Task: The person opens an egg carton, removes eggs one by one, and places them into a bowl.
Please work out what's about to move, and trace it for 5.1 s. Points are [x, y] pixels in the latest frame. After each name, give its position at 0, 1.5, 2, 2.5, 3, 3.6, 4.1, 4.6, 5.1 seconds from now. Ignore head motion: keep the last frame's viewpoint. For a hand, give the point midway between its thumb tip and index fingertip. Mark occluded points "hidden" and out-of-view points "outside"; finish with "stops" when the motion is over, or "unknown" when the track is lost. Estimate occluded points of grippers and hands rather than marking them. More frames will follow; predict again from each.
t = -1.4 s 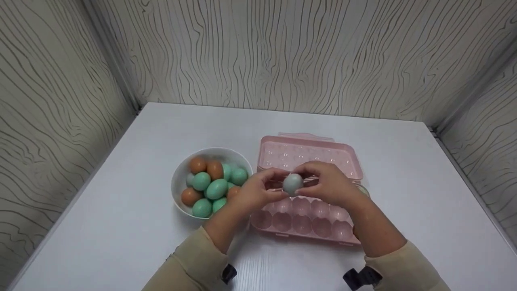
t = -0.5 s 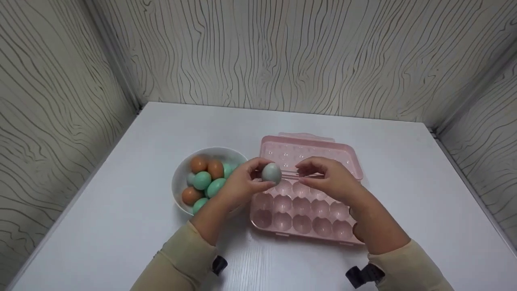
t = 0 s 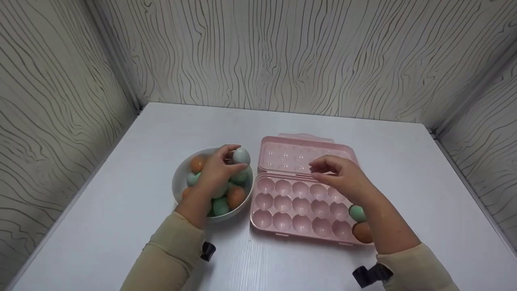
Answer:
left hand: [251, 164] [244, 161] [242, 161] [238, 159] [248, 155] unknown
right hand: [316, 179] [320, 183] [319, 183] [322, 183] [345, 183] [376, 226] [370, 233] [365, 238] [367, 233]

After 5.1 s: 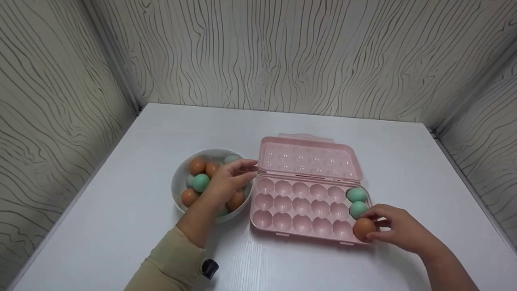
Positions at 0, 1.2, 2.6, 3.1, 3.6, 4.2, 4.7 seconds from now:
brown egg: [364, 229] [310, 181] [261, 167] [229, 153] [215, 150] stops
left hand: [264, 174] [294, 187] [272, 172] [240, 161] [227, 156] stops
right hand: [367, 234] [315, 187] [305, 181] [315, 182] [321, 182] [325, 182] [327, 182]

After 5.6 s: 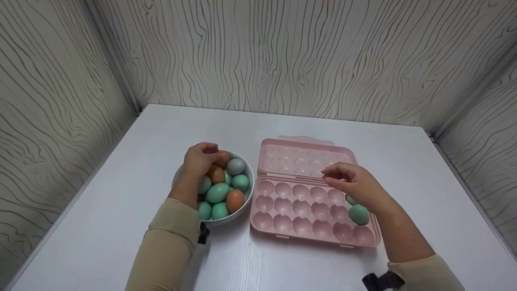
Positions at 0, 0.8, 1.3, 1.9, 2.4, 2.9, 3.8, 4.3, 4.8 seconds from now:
mint green egg: [359, 214] [359, 214] [359, 214] [358, 215] [359, 215] [361, 210] [322, 180] [292, 183] [282, 182]
left hand: [227, 157] [235, 154] [245, 162] [247, 167] [248, 169] [248, 169] [270, 179] [295, 188] [292, 184]
right hand: [328, 185] [363, 193] [370, 214] [362, 222] [362, 222] [366, 214] [326, 186] [295, 190] [286, 188]

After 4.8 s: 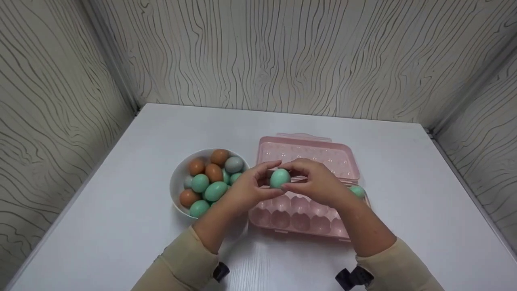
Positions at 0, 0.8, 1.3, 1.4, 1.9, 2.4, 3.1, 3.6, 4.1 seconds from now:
mint green egg: [279, 179] [220, 161] [184, 166] [183, 167] [183, 172] [185, 172] [184, 175] [180, 180] [180, 180]
left hand: [290, 182] [231, 168] [195, 170] [194, 172] [194, 177] [192, 175] [189, 179] [185, 176] [193, 166]
right hand: [284, 186] [308, 180] [314, 181] [314, 182] [315, 182] [316, 183] [317, 184] [320, 183] [338, 179]

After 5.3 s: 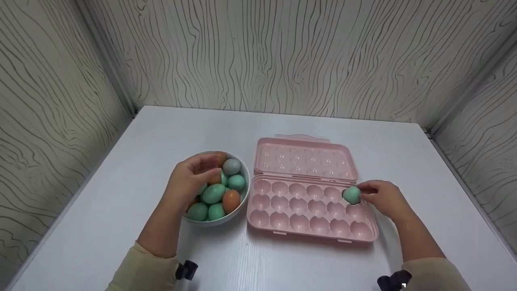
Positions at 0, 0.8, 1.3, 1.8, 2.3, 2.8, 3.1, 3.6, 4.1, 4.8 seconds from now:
mint green egg: [351, 195] [350, 194] [352, 192] [342, 185] [315, 180] [288, 185] [286, 185] [267, 175] [230, 165] [226, 170]
left hand: [227, 170] [230, 173] [234, 176] [249, 178] [277, 184] [297, 190] [298, 191] [278, 181] [241, 171] [236, 175]
right hand: [363, 198] [355, 200] [357, 196] [348, 190] [320, 186] [293, 190] [290, 191] [300, 185] [310, 182] [314, 184]

